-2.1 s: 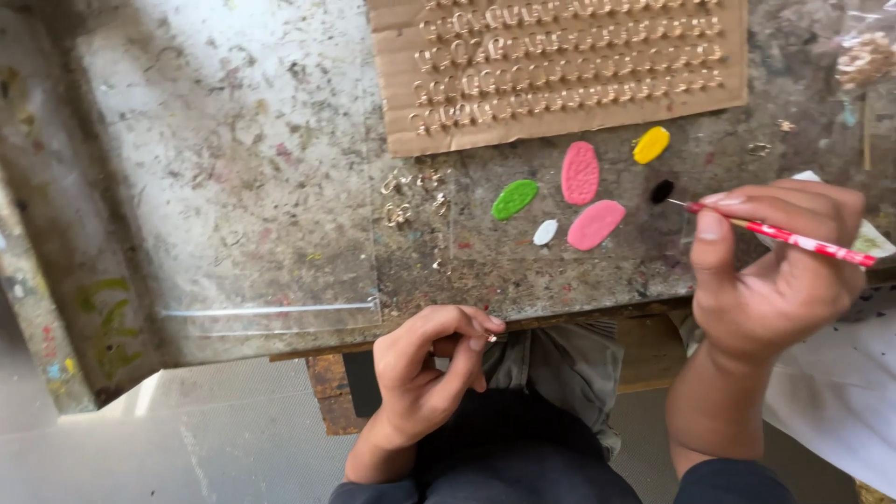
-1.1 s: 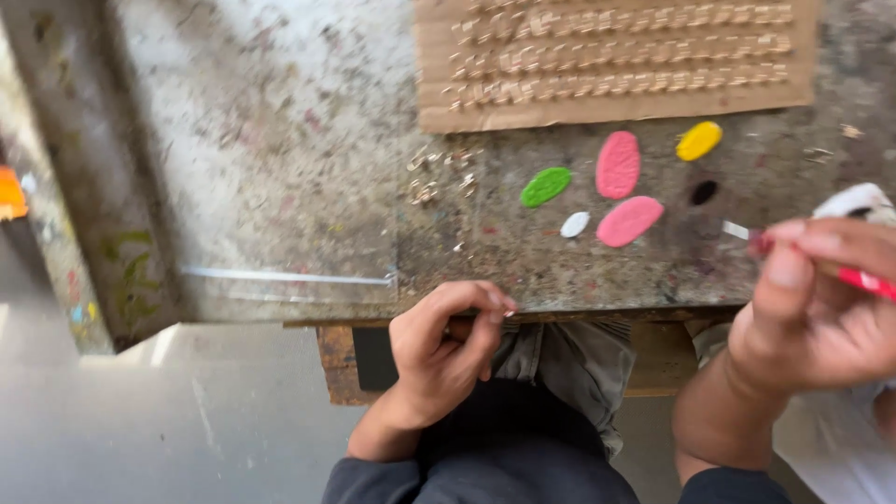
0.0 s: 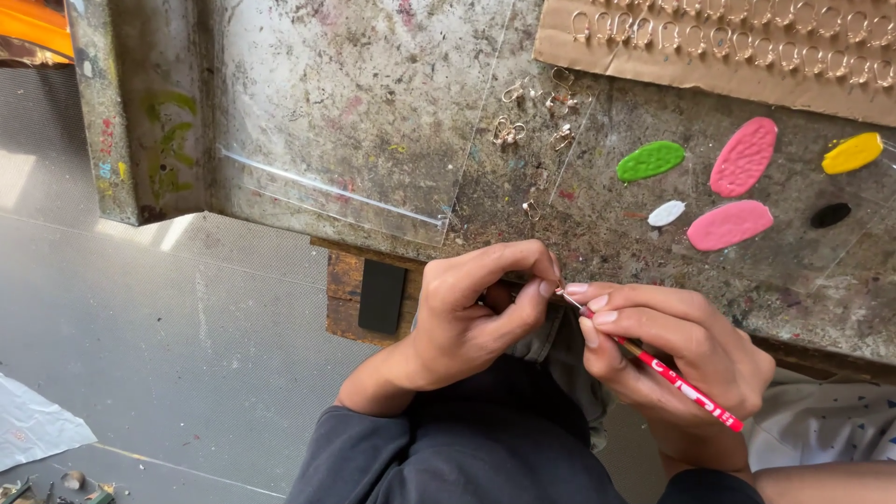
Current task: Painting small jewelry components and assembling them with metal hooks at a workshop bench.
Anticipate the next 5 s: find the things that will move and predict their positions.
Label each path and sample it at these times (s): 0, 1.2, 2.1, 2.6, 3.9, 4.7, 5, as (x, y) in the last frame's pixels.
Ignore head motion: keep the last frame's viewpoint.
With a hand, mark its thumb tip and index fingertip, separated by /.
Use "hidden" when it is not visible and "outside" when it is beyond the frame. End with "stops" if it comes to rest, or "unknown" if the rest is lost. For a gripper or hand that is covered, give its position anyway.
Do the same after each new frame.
red needle-tipped painting tool: (657, 365) outside outside (672, 374) (644, 370) stops
right hand: (586, 317)/(601, 320) outside outside (596, 324)/(614, 330) (580, 329)/(597, 325) stops

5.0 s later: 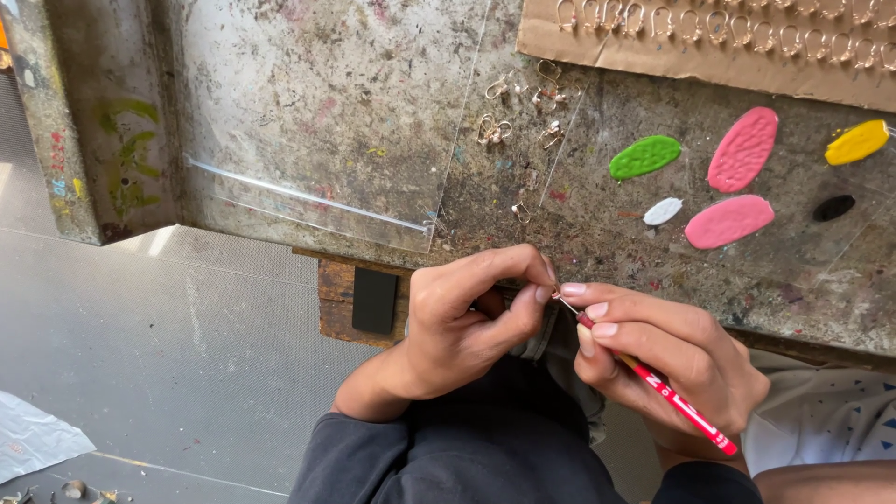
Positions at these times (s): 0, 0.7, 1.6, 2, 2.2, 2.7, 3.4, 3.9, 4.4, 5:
red needle-tipped painting tool: (651, 378) (650, 379) (648, 381) (645, 380) (645, 380) (648, 381) (649, 382) (648, 383) (649, 382) (666, 403)
right hand: (584, 339)/(604, 334) (582, 342)/(604, 336) (582, 353)/(604, 338) (577, 340)/(596, 331) (577, 338)/(596, 332) (583, 353)/(603, 337) (580, 347)/(603, 337) (582, 356)/(604, 339) (581, 352)/(603, 338) (595, 359)/(623, 358)

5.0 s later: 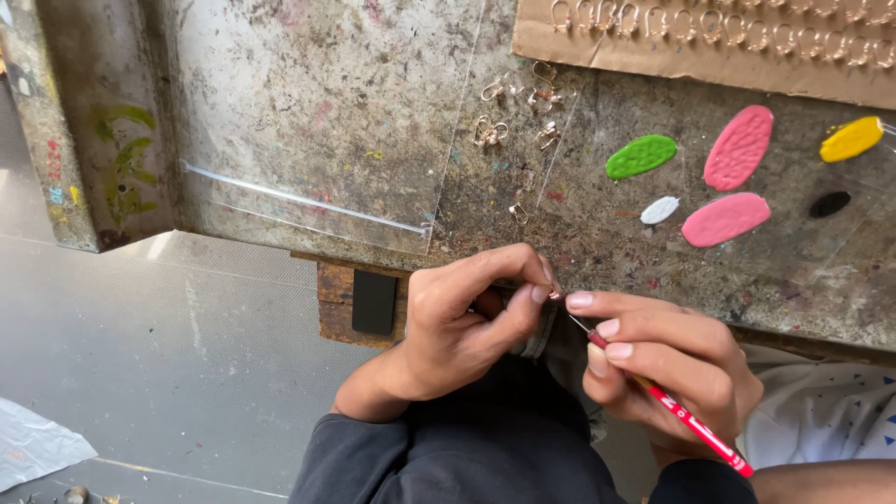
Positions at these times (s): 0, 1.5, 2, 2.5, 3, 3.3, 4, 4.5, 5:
red needle-tipped painting tool: (662, 398) outside outside outside outside (702, 361) (653, 367) stops
right hand: (592, 355)/(619, 353) outside outside outside outside (620, 316)/(635, 321) (584, 327)/(602, 326) (580, 334)/(597, 325) (579, 337)/(598, 326)

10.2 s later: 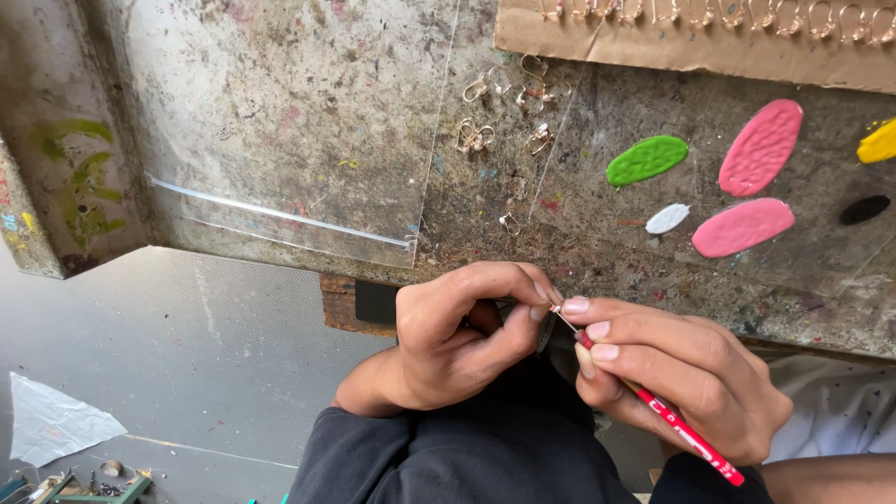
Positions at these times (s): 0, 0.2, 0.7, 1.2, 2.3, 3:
red needle-tipped painting tool: (652, 402) (652, 401) (653, 402) (655, 402) outside outside
small gold hook earring: (554, 308) (554, 309) (555, 308) (555, 308) (542, 327) (549, 319)
left hand: (538, 303)/(535, 294) (538, 302)/(534, 296) (540, 302)/(534, 294) (541, 304)/(536, 293) (524, 316)/(531, 317) (530, 307)/(531, 311)
right hand: (583, 361)/(602, 353) (583, 363)/(601, 353) (582, 357)/(602, 351) (582, 361)/(603, 356) (871, 295)/(894, 304) outside

